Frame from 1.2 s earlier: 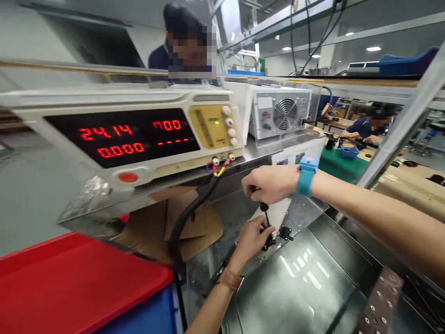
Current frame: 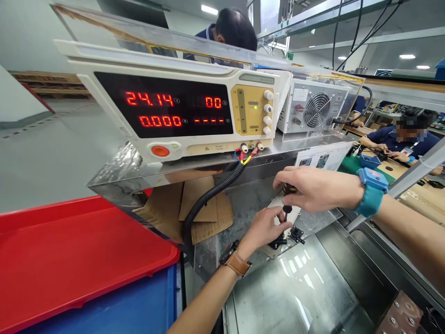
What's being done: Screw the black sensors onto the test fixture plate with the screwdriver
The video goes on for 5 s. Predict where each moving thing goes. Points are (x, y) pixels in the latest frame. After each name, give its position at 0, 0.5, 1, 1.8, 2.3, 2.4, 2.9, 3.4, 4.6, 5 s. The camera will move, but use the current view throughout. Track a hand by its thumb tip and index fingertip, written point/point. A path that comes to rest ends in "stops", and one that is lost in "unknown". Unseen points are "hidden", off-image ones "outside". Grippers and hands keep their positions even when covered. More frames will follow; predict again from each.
black and yellow screwdriver: (287, 206) (285, 208) (289, 207) (291, 208) (284, 205) (282, 208) (282, 219) (282, 217) (247, 221) (242, 216)
left hand: (288, 223)/(282, 225) (292, 224)/(281, 224) (281, 229)/(281, 235) (271, 227)/(277, 225) (261, 241)/(266, 242) (262, 241)/(265, 244) (262, 240)/(268, 237) (276, 239)/(279, 245) (277, 257)/(275, 232) (274, 250)/(271, 227)
right hand: (280, 201)/(275, 191) (272, 197)/(285, 190) (289, 204)/(279, 198) (291, 208)/(284, 200) (284, 192)/(286, 192) (283, 195)/(284, 196) (282, 204)/(283, 207) (274, 198)/(285, 197) (236, 186)/(251, 208) (233, 191)/(243, 206)

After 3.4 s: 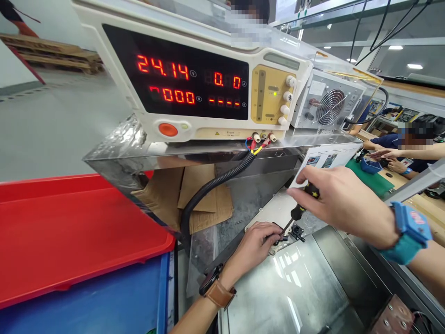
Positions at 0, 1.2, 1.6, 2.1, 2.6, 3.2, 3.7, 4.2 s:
black and yellow screwdriver: (298, 212) (268, 212) (261, 207) (269, 206) (277, 207) (300, 207) (296, 219) (295, 221)
left hand: (281, 234)/(283, 241) (279, 253)/(279, 227) (276, 246)/(275, 223) (275, 243)/(275, 222) (279, 248)/(275, 221) (290, 225)/(288, 228) (292, 229)/(290, 226) (292, 233)/(286, 230)
right hand: (291, 191)/(300, 192) (260, 172)/(270, 199) (256, 178)/(259, 196) (283, 165)/(285, 190) (293, 166)/(294, 186) (292, 204)/(297, 190) (293, 212)/(285, 200) (296, 213)/(285, 206)

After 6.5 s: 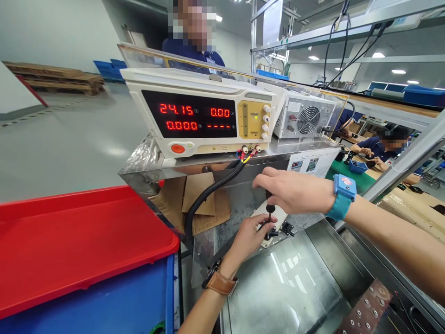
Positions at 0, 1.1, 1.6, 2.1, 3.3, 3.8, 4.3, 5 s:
black and yellow screwdriver: (270, 207) (278, 204) (283, 204) (341, 186) (298, 215) (315, 216) (306, 211) (280, 198)
left hand: (273, 223)/(277, 222) (270, 234)/(267, 238) (270, 234)/(268, 239) (266, 227)/(264, 234) (238, 228)/(239, 231) (223, 232)/(223, 234) (267, 218)/(271, 212) (279, 218)/(282, 222)
right hand: (269, 203)/(260, 192) (270, 200)/(274, 193) (279, 200)/(273, 191) (336, 181)/(337, 180) (259, 234)/(264, 227) (309, 216)/(310, 219) unknown

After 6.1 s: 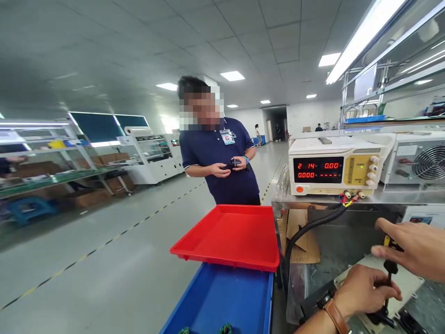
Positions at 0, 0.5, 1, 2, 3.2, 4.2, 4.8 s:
black and yellow screwdriver: (391, 263) (401, 261) (400, 260) (402, 258) (403, 258) (410, 261) (399, 254)
left hand: (406, 299)/(407, 299) (406, 289)/(407, 291) (408, 286)/(407, 289) (408, 283)/(404, 287) (411, 282)/(408, 286) (388, 286)/(388, 275) (368, 290)/(377, 289)
right hand: (386, 247)/(382, 246) (398, 251)/(386, 245) (389, 252)/(389, 241) (398, 252)/(392, 243) (392, 251)/(396, 240) (404, 251)/(400, 245) (391, 237)/(393, 239)

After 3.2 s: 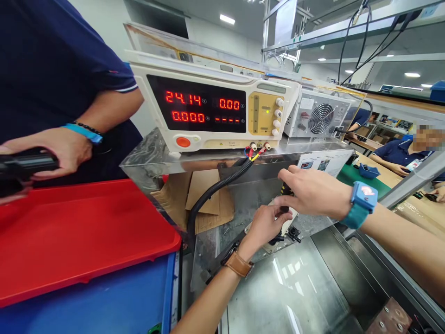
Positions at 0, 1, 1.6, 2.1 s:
black and yellow screwdriver: (285, 202) (290, 202) (284, 199) (266, 206)
left hand: (291, 214)/(289, 217) (277, 223)/(279, 215) (264, 231)/(271, 227) (251, 238)/(266, 230)
right hand: (279, 198)/(284, 187) (288, 194)/(286, 191) (279, 186)/(281, 187) (262, 194)/(266, 195)

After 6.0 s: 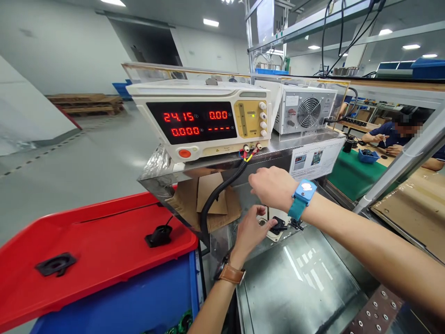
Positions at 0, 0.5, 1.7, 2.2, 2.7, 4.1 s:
black and yellow screwdriver: (268, 204) (307, 186) (315, 212) stops
left hand: (274, 220)/(267, 215) (280, 231)/(273, 225) outside outside (234, 248)/(237, 244) unknown
right hand: (254, 191)/(256, 188) (309, 179)/(311, 179) (255, 278)/(249, 265) (150, 246)/(161, 241) (291, 255)/(292, 246) unknown

